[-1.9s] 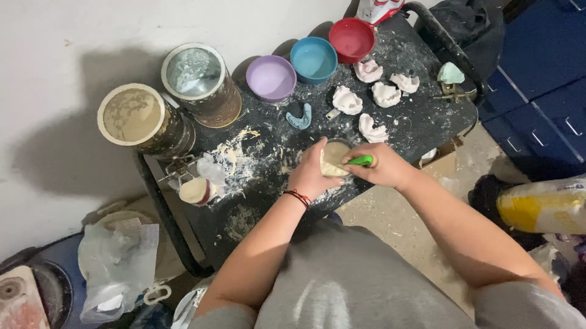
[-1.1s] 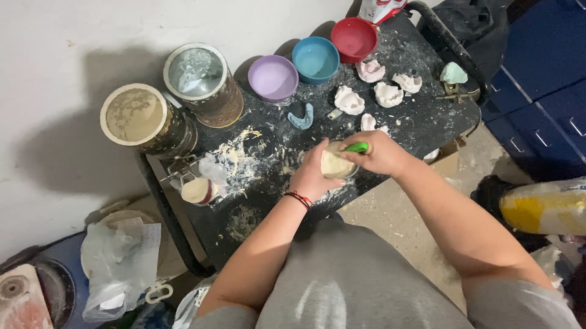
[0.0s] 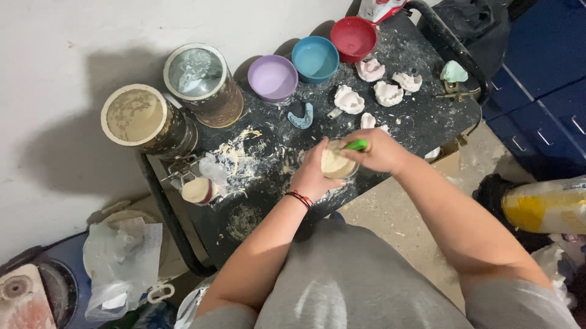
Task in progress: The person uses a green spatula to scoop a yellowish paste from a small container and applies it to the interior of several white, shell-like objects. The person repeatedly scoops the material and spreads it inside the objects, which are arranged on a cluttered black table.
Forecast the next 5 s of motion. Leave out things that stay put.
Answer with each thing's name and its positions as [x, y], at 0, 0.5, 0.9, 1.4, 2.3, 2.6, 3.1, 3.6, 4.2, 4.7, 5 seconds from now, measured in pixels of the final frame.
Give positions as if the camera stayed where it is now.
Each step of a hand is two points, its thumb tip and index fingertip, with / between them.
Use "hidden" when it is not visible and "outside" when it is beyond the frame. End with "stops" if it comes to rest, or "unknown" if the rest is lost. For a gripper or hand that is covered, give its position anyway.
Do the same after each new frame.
green spatula: [353, 146] [351, 147] [350, 157] [350, 158] [360, 164] [355, 146] [356, 146] [362, 145] [367, 163] [362, 167] [366, 146]
right hand: [340, 153]/[339, 149] [339, 153]/[338, 151] [336, 167]/[335, 164] [337, 171]/[336, 164] [349, 174]/[344, 166] [343, 155]/[341, 150] [342, 154]/[342, 150] [348, 151]/[347, 148] [351, 171]/[349, 166] [345, 175]/[344, 170] [350, 158]/[351, 150]

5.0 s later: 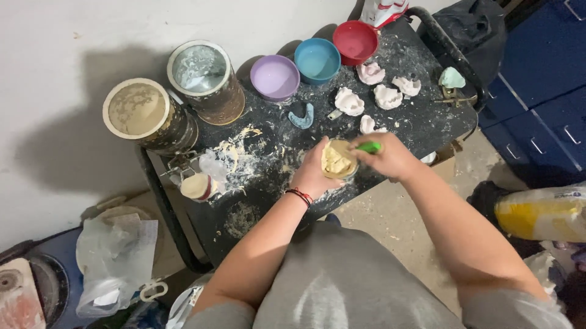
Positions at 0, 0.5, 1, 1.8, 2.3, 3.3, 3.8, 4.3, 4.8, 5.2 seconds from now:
green spatula: [365, 147] [369, 155] [365, 149] [330, 150] [345, 155] hidden hidden hidden hidden hidden
small mixing bowl of yellow paste: [339, 159] [339, 159] [337, 159] [331, 177] [335, 176] [347, 166] [339, 161] stops
left hand: [345, 182]/[326, 137] [344, 184]/[326, 137] [338, 183]/[316, 131] [321, 161]/[326, 147] [316, 162]/[327, 143] [324, 157]/[334, 141] [315, 149]/[324, 139] [310, 147]/[323, 138] [317, 147]/[330, 138] [315, 146]/[325, 139]
right hand: [350, 158]/[350, 150] [354, 160]/[353, 156] [362, 143]/[361, 141] [349, 140]/[351, 142] [370, 150]/[371, 158] [383, 165]/[390, 168] [375, 173]/[373, 178] [381, 167]/[386, 174] [383, 151]/[382, 154] [379, 166]/[378, 170]

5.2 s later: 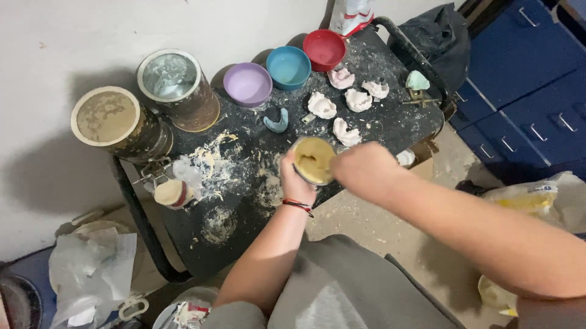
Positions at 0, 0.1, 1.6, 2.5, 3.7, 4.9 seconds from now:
small mixing bowl of yellow paste: [314, 161] [318, 160] [333, 166] [349, 162] [333, 143] [337, 165]
left hand: [290, 149]/[300, 141] [296, 151]/[305, 145] [308, 153]/[317, 149] [322, 152]/[330, 149] [305, 130]/[321, 124] [326, 186]/[312, 149]
right hand: [350, 164]/[350, 168] [347, 161]/[346, 168] [358, 158]/[359, 165] [380, 149]/[381, 154] [389, 149]/[389, 142] [373, 165]/[365, 171]

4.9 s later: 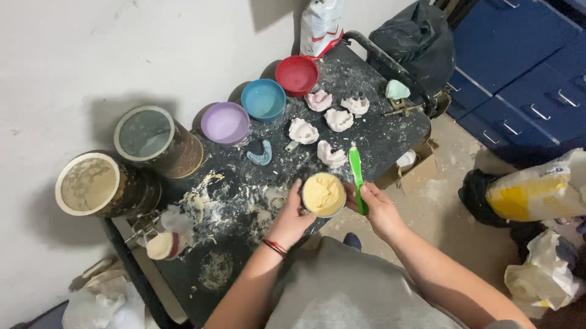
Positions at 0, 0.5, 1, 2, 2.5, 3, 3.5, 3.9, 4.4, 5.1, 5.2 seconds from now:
green spatula: [357, 175] [392, 156] [405, 131] [362, 145] [366, 187] [347, 198] [355, 191] [365, 200] [383, 210] [370, 183] [356, 185]
pinkish-white dental impression: [319, 101] [322, 99] [345, 113] [315, 181] [283, 208] [297, 208] [293, 209] [318, 204] [326, 206] [319, 211] [321, 211]
left hand: [316, 216]/[298, 180] [315, 108]/[316, 103] [335, 128]/[338, 120] [320, 203]/[303, 153] [302, 224]/[270, 190] [314, 213]/[286, 199] [313, 215]/[281, 199] [339, 217]/[297, 188] [348, 220]/[305, 189] [337, 224]/[300, 194] [336, 224]/[301, 197]
right hand: [362, 186]/[355, 194] [397, 164]/[384, 171] [417, 131]/[383, 149] [365, 169]/[360, 172] [381, 183]/[386, 181] [344, 203]/[342, 195] [367, 184]/[359, 184] [373, 211]/[374, 199] [389, 222]/[387, 210] [371, 187]/[371, 180] [351, 187]/[351, 181]

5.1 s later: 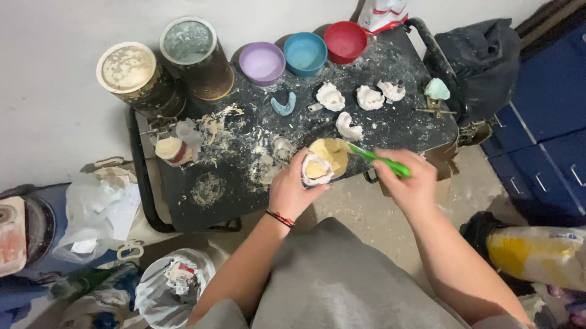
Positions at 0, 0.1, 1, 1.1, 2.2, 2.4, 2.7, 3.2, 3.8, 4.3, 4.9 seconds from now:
green spatula: [374, 158] [360, 159] [354, 157] stops
right hand: [373, 162]/[376, 155] [355, 159]/[357, 153] [352, 155]/[354, 153] [352, 155]/[353, 153] [353, 153]/[355, 150] stops

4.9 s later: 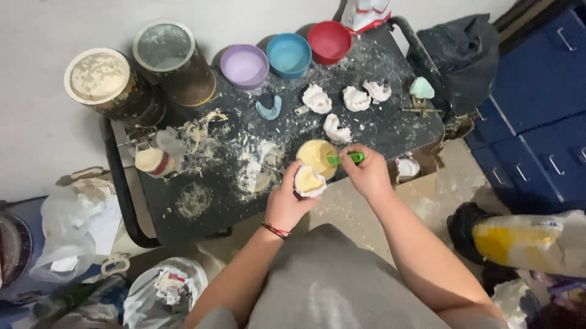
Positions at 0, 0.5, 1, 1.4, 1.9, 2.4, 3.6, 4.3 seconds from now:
green spatula: [344, 159] [345, 159] [346, 158] [346, 156] [345, 158] [345, 157] [347, 169] [360, 165]
pinkish-white dental impression: [309, 182] [308, 180] [306, 177] [308, 180] [306, 179] [305, 176] [293, 166] [302, 165]
left hand: [318, 197]/[298, 162] [316, 194]/[298, 160] [318, 192]/[296, 158] [319, 195]/[301, 159] [316, 195]/[297, 159] [316, 192]/[294, 157] [306, 178]/[287, 154] [315, 180]/[289, 144]
right hand: [342, 156]/[346, 153] [342, 157]/[345, 154] [344, 155]/[346, 154] [345, 156]/[345, 154] [343, 155]/[345, 154] [343, 153]/[344, 152] [353, 167]/[349, 164] [372, 168]/[370, 160]

